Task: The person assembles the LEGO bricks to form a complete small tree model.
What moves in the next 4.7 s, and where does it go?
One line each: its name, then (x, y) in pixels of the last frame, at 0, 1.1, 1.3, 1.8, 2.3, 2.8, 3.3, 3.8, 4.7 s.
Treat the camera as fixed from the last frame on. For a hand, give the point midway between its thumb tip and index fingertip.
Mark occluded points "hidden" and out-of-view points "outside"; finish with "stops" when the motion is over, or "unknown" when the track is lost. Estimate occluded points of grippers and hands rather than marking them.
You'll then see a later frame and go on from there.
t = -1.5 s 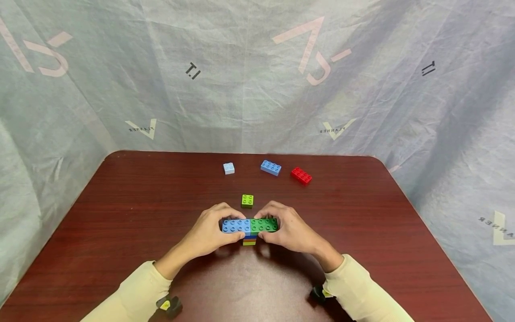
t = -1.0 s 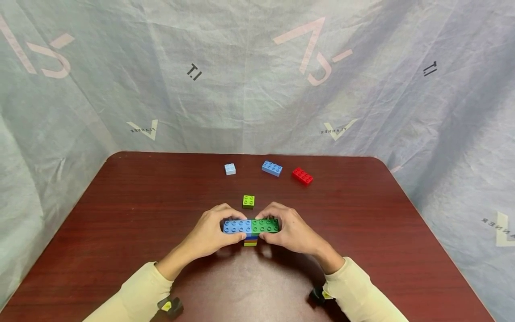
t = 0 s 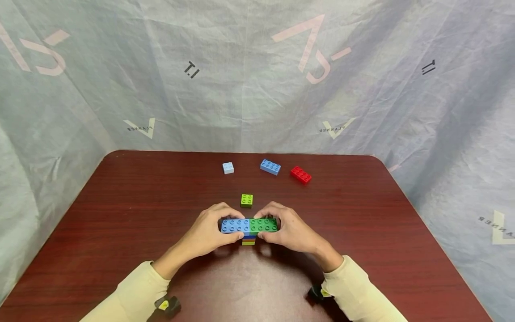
red 2x4 brick: (301, 174) (301, 174) (301, 174) (301, 174) (299, 175) (299, 174) (299, 176) (285, 181) (246, 215)
right hand: (260, 228) (271, 208) (284, 188) (303, 169) (307, 172) (304, 175) (304, 176) (289, 182) (252, 217)

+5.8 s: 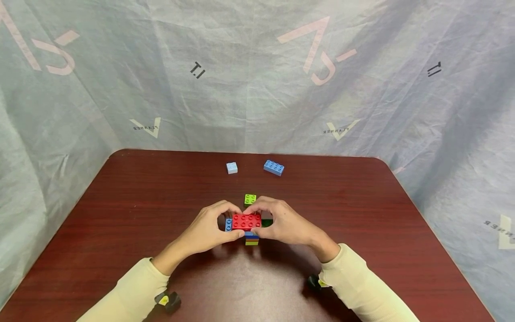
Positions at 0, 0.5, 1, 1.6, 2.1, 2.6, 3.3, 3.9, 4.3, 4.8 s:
right hand: (251, 225) (254, 225) (254, 224) (254, 227) (253, 227) (254, 227) (267, 193) (260, 196) (256, 198) (255, 202)

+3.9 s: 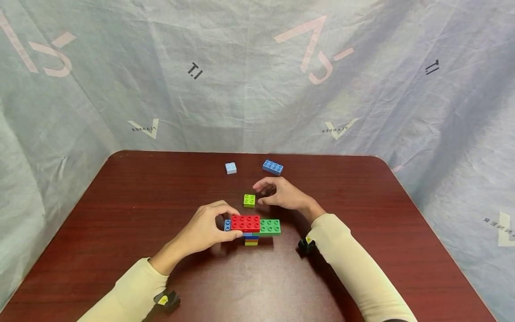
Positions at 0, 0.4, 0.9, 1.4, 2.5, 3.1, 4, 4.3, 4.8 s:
lime green 2x2 brick: (249, 200) (249, 200) (250, 201) (250, 199) (268, 201) (270, 215) (268, 221) stops
right hand: (259, 196) (255, 198) (253, 202) (254, 201) (273, 202) (274, 218) (270, 225) stops

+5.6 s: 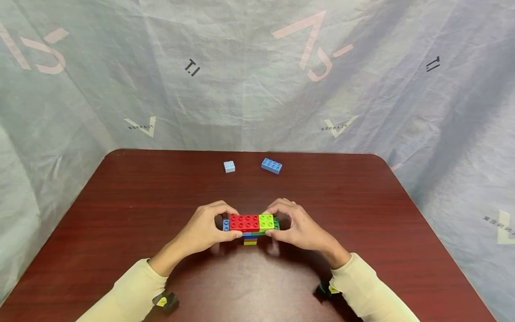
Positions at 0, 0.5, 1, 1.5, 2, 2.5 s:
left hand: (244, 227) (243, 227) (243, 227) (242, 219) (252, 184) (260, 173)

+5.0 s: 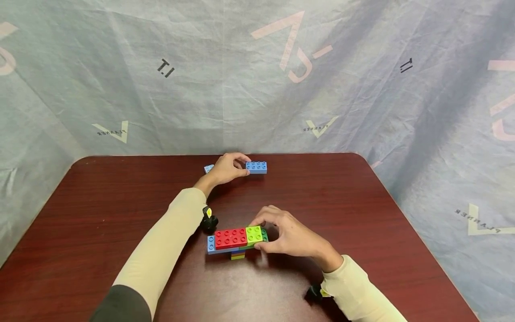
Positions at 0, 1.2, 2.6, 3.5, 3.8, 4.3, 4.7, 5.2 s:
blue 2x4 brick: (256, 167) (225, 192) (239, 232) stops
left hand: (253, 167) (220, 194) (232, 235) stops

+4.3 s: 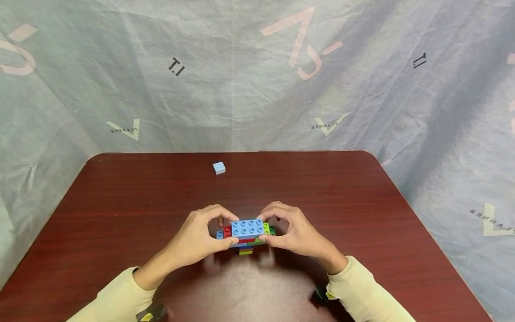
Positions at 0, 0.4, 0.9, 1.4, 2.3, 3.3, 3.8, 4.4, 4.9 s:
pale blue 2x2 brick: (219, 167) (219, 167) (219, 167) (219, 167) (219, 167) (218, 168) (218, 169) (233, 164) (252, 175)
right hand: (261, 232) (261, 232) (261, 233) (267, 210) (234, 167) (225, 167) (223, 168) (238, 164) (259, 176)

